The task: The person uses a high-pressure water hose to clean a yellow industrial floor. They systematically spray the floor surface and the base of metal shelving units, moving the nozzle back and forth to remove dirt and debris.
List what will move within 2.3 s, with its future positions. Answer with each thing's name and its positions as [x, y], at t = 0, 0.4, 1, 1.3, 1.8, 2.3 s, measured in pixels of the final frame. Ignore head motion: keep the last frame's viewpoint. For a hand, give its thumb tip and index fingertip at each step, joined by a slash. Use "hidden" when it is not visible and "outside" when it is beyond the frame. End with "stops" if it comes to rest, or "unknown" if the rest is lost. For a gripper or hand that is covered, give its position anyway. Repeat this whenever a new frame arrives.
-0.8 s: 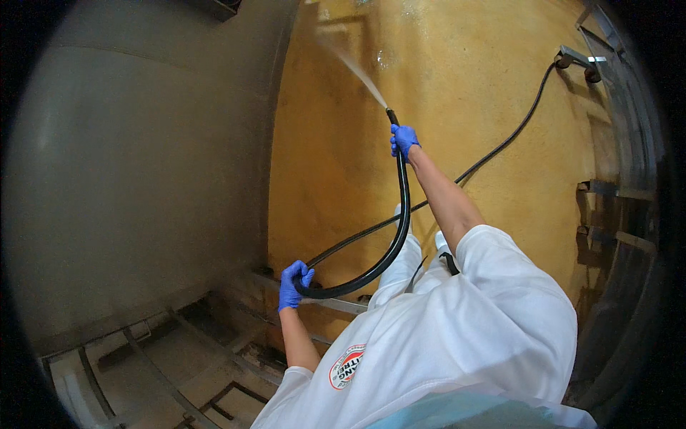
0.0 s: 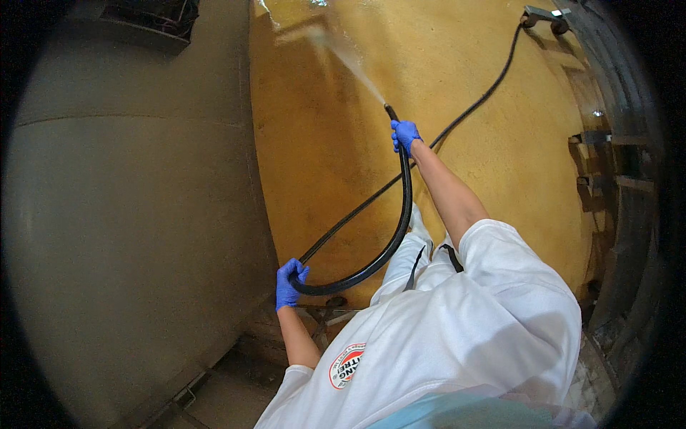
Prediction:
black water hose: [390, 250] [398, 259] [398, 273] [402, 273] [408, 267] [408, 261]
right hand: [392, 125]/[392, 133] [417, 147]/[416, 155] [439, 188]/[437, 194] [451, 200]/[449, 206] [452, 189]/[451, 195] [452, 161]/[450, 166]

